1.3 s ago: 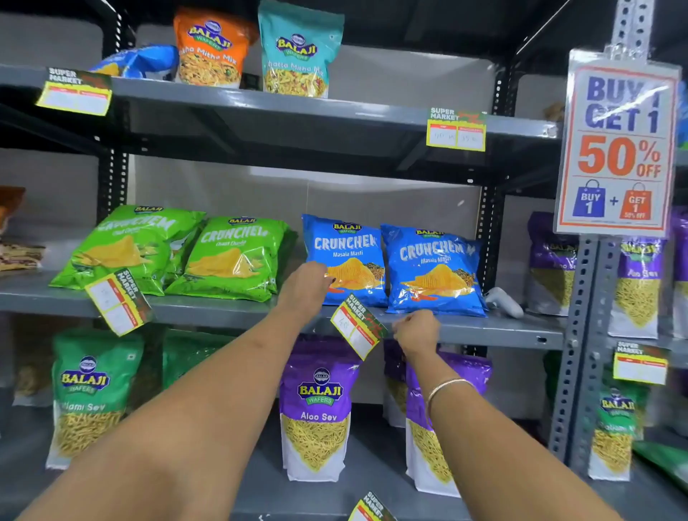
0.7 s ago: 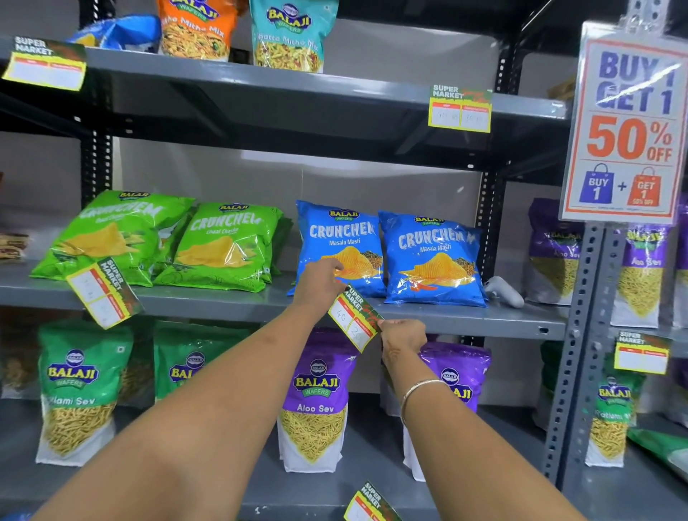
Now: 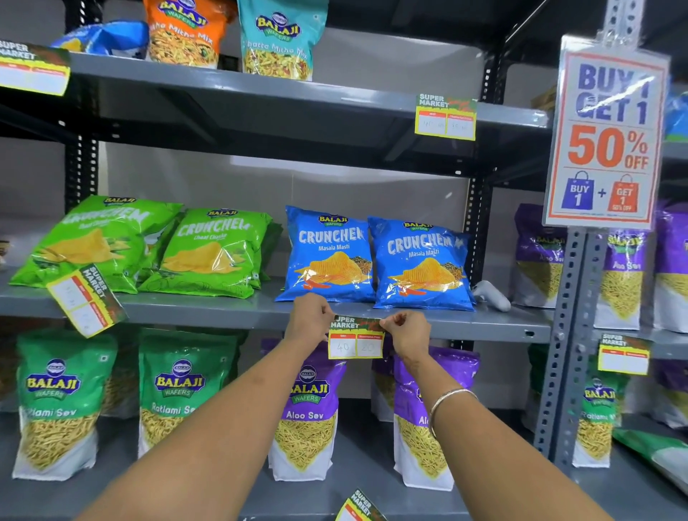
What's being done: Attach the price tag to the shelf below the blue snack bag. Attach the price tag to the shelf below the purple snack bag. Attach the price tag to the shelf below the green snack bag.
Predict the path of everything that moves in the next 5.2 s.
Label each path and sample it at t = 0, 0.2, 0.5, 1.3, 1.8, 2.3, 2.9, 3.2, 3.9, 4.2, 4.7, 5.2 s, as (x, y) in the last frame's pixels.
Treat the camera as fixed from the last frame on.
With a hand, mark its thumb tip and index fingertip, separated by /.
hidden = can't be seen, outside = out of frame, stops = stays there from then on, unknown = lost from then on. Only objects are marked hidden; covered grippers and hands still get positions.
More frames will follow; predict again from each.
yellow supermarket price tag: (360, 508) (360, 508) (360, 508) (360, 508) (360, 508) (370, 519) outside outside outside outside outside outside
left hand: (322, 315)/(329, 322) (319, 317)/(329, 323) (331, 316)/(323, 321) (340, 321)/(322, 322) (313, 457)/(305, 476) (348, 490)/(353, 494) (331, 509)/(332, 519) outside (339, 515)/(326, 518) (342, 517)/(322, 515) outside outside
right hand: (383, 321)/(384, 328) (383, 320)/(383, 327) (382, 319)/(386, 326) (371, 321)/(393, 324) (409, 491)/(410, 497) outside outside outside (388, 517)/outside (387, 514)/(404, 513) (238, 512)/(249, 512) (121, 479)/(119, 483)

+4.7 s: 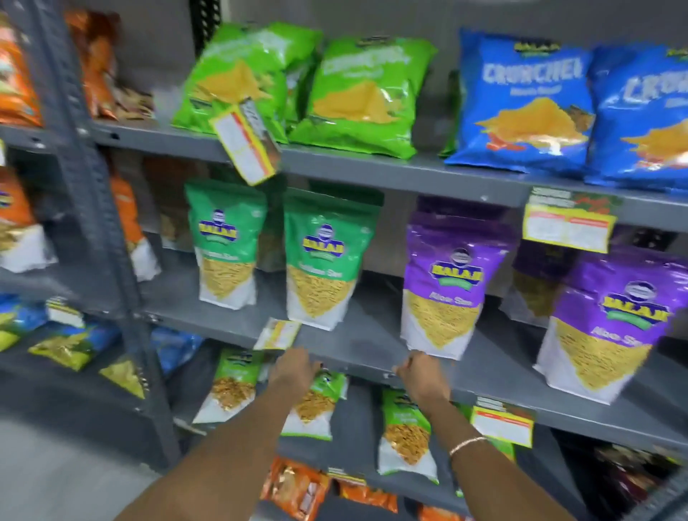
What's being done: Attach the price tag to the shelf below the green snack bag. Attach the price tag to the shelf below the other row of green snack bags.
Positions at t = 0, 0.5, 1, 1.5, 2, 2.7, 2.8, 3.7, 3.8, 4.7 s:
yellow supermarket price tag: (277, 334) (289, 337) (277, 345) (274, 356) (275, 353) (254, 342) stops
yellow supermarket price tag: (246, 142) (246, 142) (246, 142) (246, 142) (246, 142) (246, 142) (263, 144) (262, 156) (252, 155) (280, 174)
left hand: (319, 362)/(304, 365) (260, 351)/(264, 359) (259, 343)/(249, 349) (257, 340)/(252, 347) (258, 338)/(251, 338) (239, 201)/(231, 222) (217, 140)/(216, 160) (242, 115)/(244, 116) (229, 113)/(231, 113) (249, 155)/(252, 156)
right hand: (397, 371)/(405, 373) (291, 320)/(289, 323) (296, 319)/(287, 325) (308, 349)/(304, 355) (301, 347)/(310, 339) (284, 220)/(285, 221) (284, 168)/(287, 163) (284, 148)/(285, 150) (279, 146)/(276, 142) (309, 156)/(303, 154)

